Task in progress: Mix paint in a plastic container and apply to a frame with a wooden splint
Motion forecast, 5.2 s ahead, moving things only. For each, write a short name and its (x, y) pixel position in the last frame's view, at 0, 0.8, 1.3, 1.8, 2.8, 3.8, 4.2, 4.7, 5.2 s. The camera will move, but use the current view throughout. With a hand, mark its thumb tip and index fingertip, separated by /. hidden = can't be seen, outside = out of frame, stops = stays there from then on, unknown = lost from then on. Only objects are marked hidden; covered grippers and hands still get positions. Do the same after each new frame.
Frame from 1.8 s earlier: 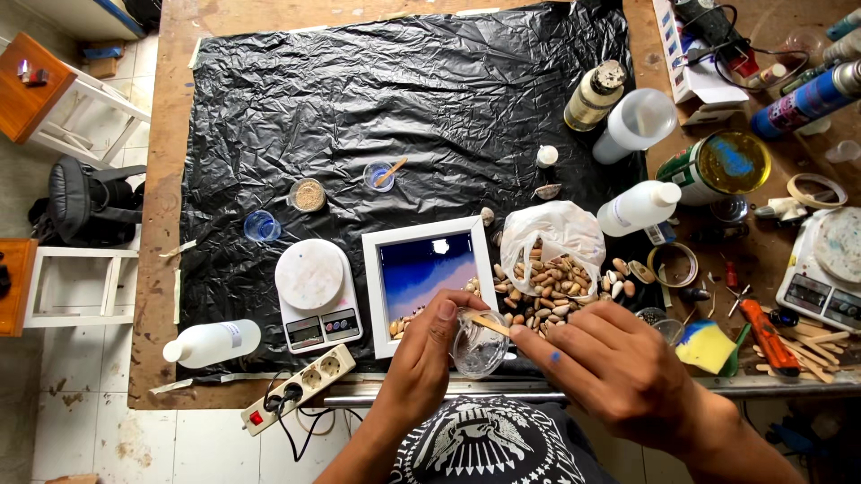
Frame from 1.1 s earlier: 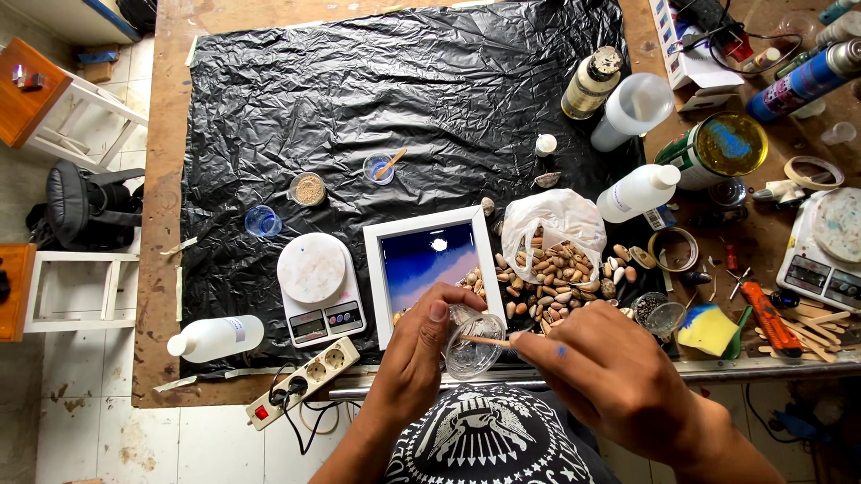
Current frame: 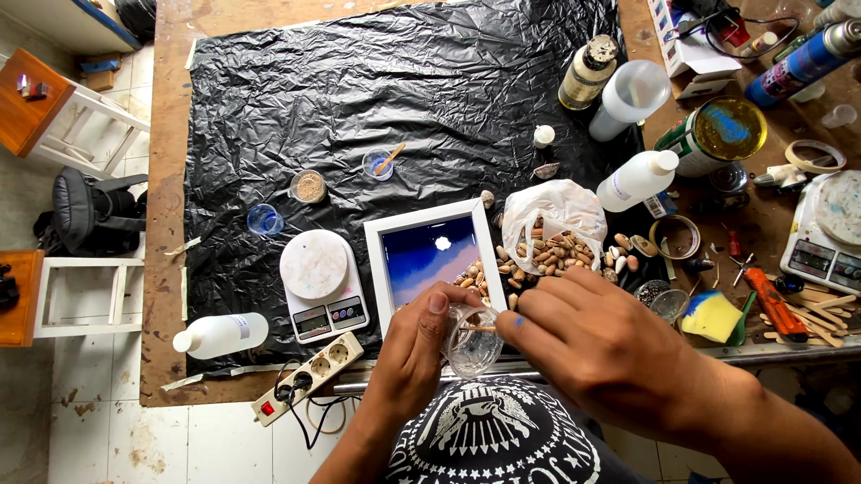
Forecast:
clear plastic mixing cup: (472, 342) (477, 337) (481, 316) (473, 168) (490, 144) stops
wooden stirring stick: (486, 328) (514, 340) (556, 323) (665, 265) (636, 265) (610, 215) (597, 235) (581, 249) (579, 259)
small white flip-top paint pot: (543, 136) (543, 136) (543, 136) (543, 136) (543, 136) (556, 267) (541, 288) (534, 313) (494, 318)
left hand: (441, 297)/(482, 310) (457, 285)/(487, 328) (466, 271)/(497, 317) (464, 169)/(469, 163) (519, 137)/(519, 107) (582, 260)/(580, 222) (559, 287)/(558, 252) (518, 308)/(536, 295) (471, 324)/(494, 301)
right hand: (516, 335)/(506, 326) (558, 356)/(536, 338) (615, 349)/(587, 330) (701, 290)/(696, 274) (670, 275)/(664, 271) (572, 276)/(592, 247) (563, 302)/(579, 274) (573, 333)/(572, 296) (568, 330)/(560, 304)

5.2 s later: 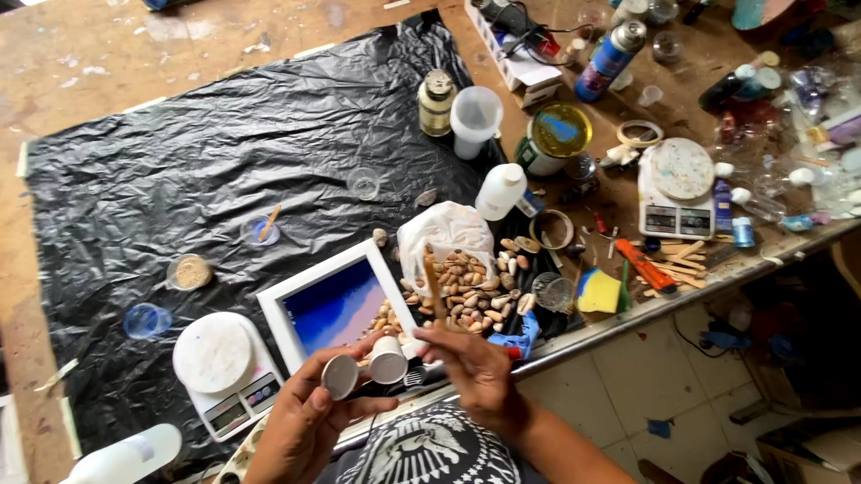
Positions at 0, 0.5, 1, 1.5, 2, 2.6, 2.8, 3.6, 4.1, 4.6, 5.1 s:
clear plastic mixing cup: (363, 184) (363, 184) (363, 184) (363, 184) (363, 184) (363, 184) (363, 184) (363, 184) (363, 184) (363, 184) (414, 197)
wooden stirring stick: (436, 290) (428, 390) (412, 405) (395, 406) (435, 381) (418, 389) (413, 389) (461, 358) (414, 152) (358, 126) (438, 131)
small white flip-top paint pot: (387, 362) (390, 358) (398, 364) (403, 372) (406, 368) (405, 367) (403, 367) (389, 357) (290, 253) (293, 144) (385, 161)
left hand: (333, 392)/(366, 354) (320, 385)/(363, 351) (326, 399)/(374, 356) (335, 418)/(376, 373) (337, 414)/(380, 369) (339, 414)/(379, 367) (341, 413)/(379, 368) (364, 381)/(375, 341) (312, 272)/(287, 236) (308, 155)/(276, 122) (394, 185)/(379, 146)
right hand: (442, 360)/(428, 338) (486, 409)/(470, 390) (472, 419)/(451, 402) (450, 420)/(431, 400) (490, 381)/(467, 367) (469, 392)/(456, 381) (462, 397)/(448, 381) (512, 371)/(490, 348) (404, 229)/(420, 165) (372, 196)/(362, 136) (411, 230)/(432, 146)

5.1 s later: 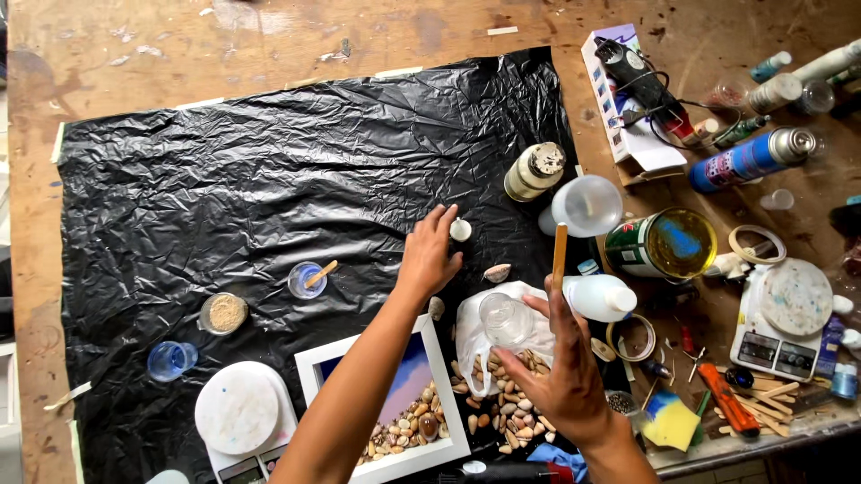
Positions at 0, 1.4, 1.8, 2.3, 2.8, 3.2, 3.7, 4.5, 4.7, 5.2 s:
clear plastic mixing cup: (506, 319) outside outside outside outside outside outside outside outside outside
wooden stirring stick: (560, 258) outside outside outside outside outside outside outside outside outside
small white flip-top paint pot: (460, 230) (464, 273) stops
left hand: (462, 253)/(455, 207) outside outside outside outside outside outside outside outside outside
right hand: (494, 355)/(559, 296) outside outside outside outside outside outside outside outside outside

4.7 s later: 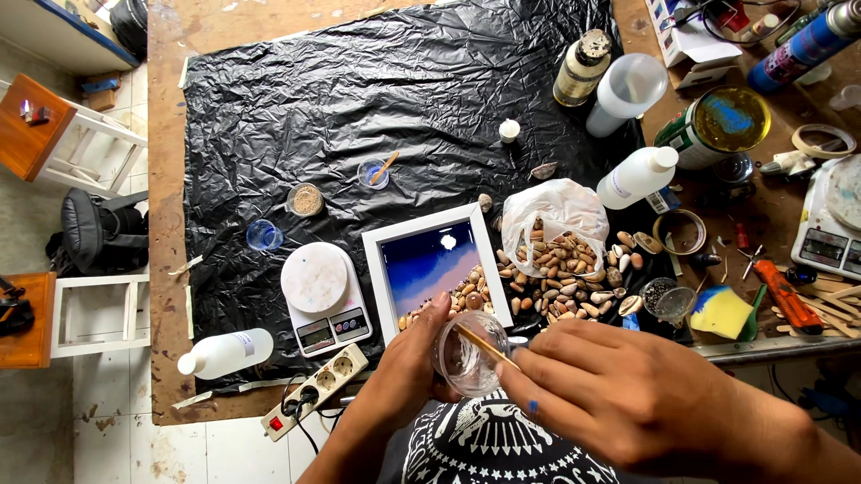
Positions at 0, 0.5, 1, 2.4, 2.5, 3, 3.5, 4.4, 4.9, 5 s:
clear plastic mixing cup: (472, 352) (473, 376) (460, 385) (463, 384) (463, 384) (467, 372) (466, 365) (468, 356) (474, 364) (467, 367)
wooden stirring stick: (486, 347) (492, 378) (482, 369) (474, 386) (479, 383) (483, 351) (490, 372) (486, 333) (500, 358) (500, 364)
left hand: (445, 295)/(488, 351) (451, 307)/(503, 359) (430, 305)/(516, 328) (431, 311)/(510, 323) (431, 310)/(510, 319) (425, 306)/(502, 315) (422, 305)/(499, 309) (431, 300)/(481, 326) (425, 321)/(483, 331) (419, 327)/(478, 333)
right hand: (536, 412)/(508, 382) (536, 424)/(512, 391) (551, 430)/(516, 394) (544, 428)/(501, 399) (540, 431)/(501, 402) (534, 423)/(512, 392) (533, 388)/(512, 367) (537, 364)/(515, 340) (536, 384)/(527, 356) (537, 387)/(526, 357)

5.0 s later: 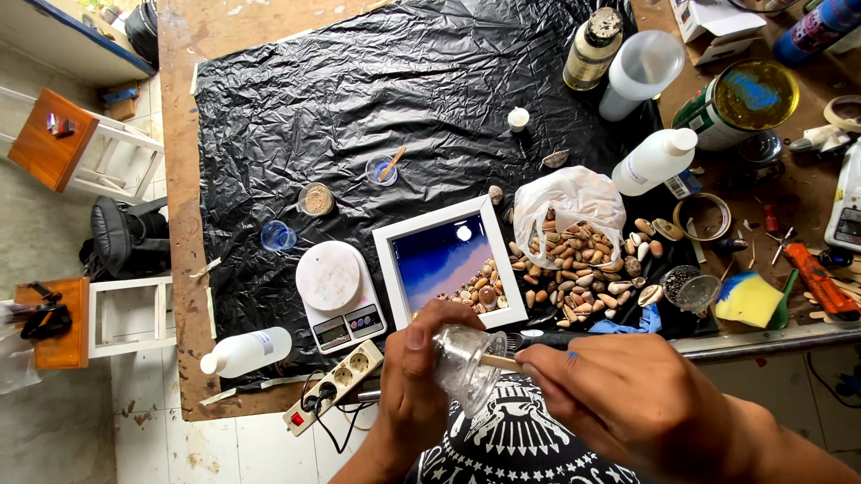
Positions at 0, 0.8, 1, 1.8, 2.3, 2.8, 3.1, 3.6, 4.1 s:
clear plastic mixing cup: (468, 366) (450, 367) (433, 352) (363, 319) (363, 340) (367, 347) (374, 351) (382, 327) (394, 332)
wooden stirring stick: (500, 362) (482, 359) (455, 353) (414, 357) (393, 335) (374, 339) (373, 338) (374, 302) (410, 318)
left hand: (417, 327)/(480, 330) (392, 329)/(466, 332) (381, 319)/(451, 322) (316, 302)/(383, 297) (309, 318)/(380, 312) (310, 315)/(380, 317) (317, 317)/(387, 320) (337, 285)/(403, 304) (347, 296)/(421, 305)
right hand: (539, 385)/(527, 355) (551, 431)/(511, 380) (516, 406)/(483, 362) (442, 365)/(431, 348) (427, 369)/(415, 334) (424, 374)/(403, 341) (416, 390)/(398, 346) (406, 347)/(392, 319) (422, 328)/(435, 322)

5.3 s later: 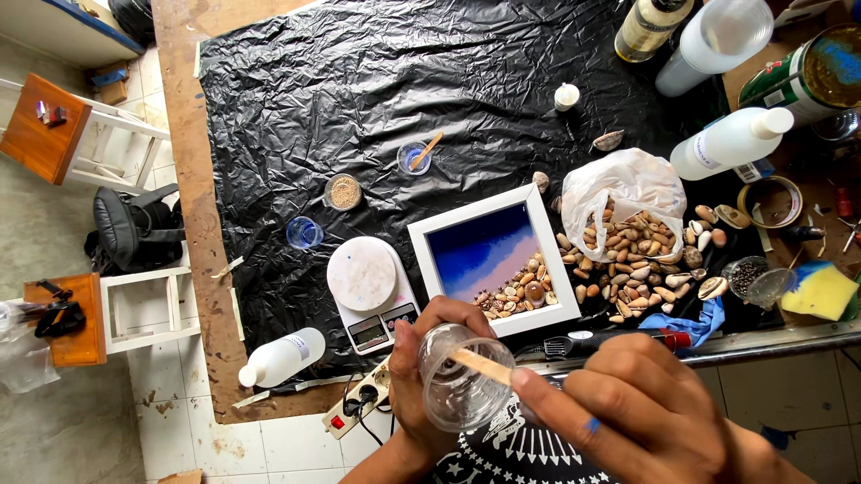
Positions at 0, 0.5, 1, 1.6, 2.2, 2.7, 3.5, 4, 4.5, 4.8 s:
clear plastic mixing cup: (464, 378) (469, 360) (469, 362) (467, 377) (467, 375) (464, 367) (468, 371) (466, 379) stops
wooden stirring stick: (484, 366) (491, 345) (493, 349) (474, 368) (473, 367) (477, 370) (505, 363) (502, 374) (510, 378) (523, 387)
left hand: (400, 328)/(482, 341) (404, 322)/(494, 317) (403, 321)/(493, 309) (408, 321)/(506, 335) (408, 320)/(505, 332) (408, 317)/(501, 326) (417, 338)/(500, 325) (405, 345)/(493, 324) stops
right hand: (548, 423)/(523, 386) (547, 403)/(524, 365) (553, 410)/(529, 370) (529, 411)/(507, 378) (521, 404)/(507, 375) (529, 403)/(506, 374) (550, 386)/(534, 357) (574, 417)/(540, 375) (592, 439)/(547, 392) (591, 467)/(547, 401)

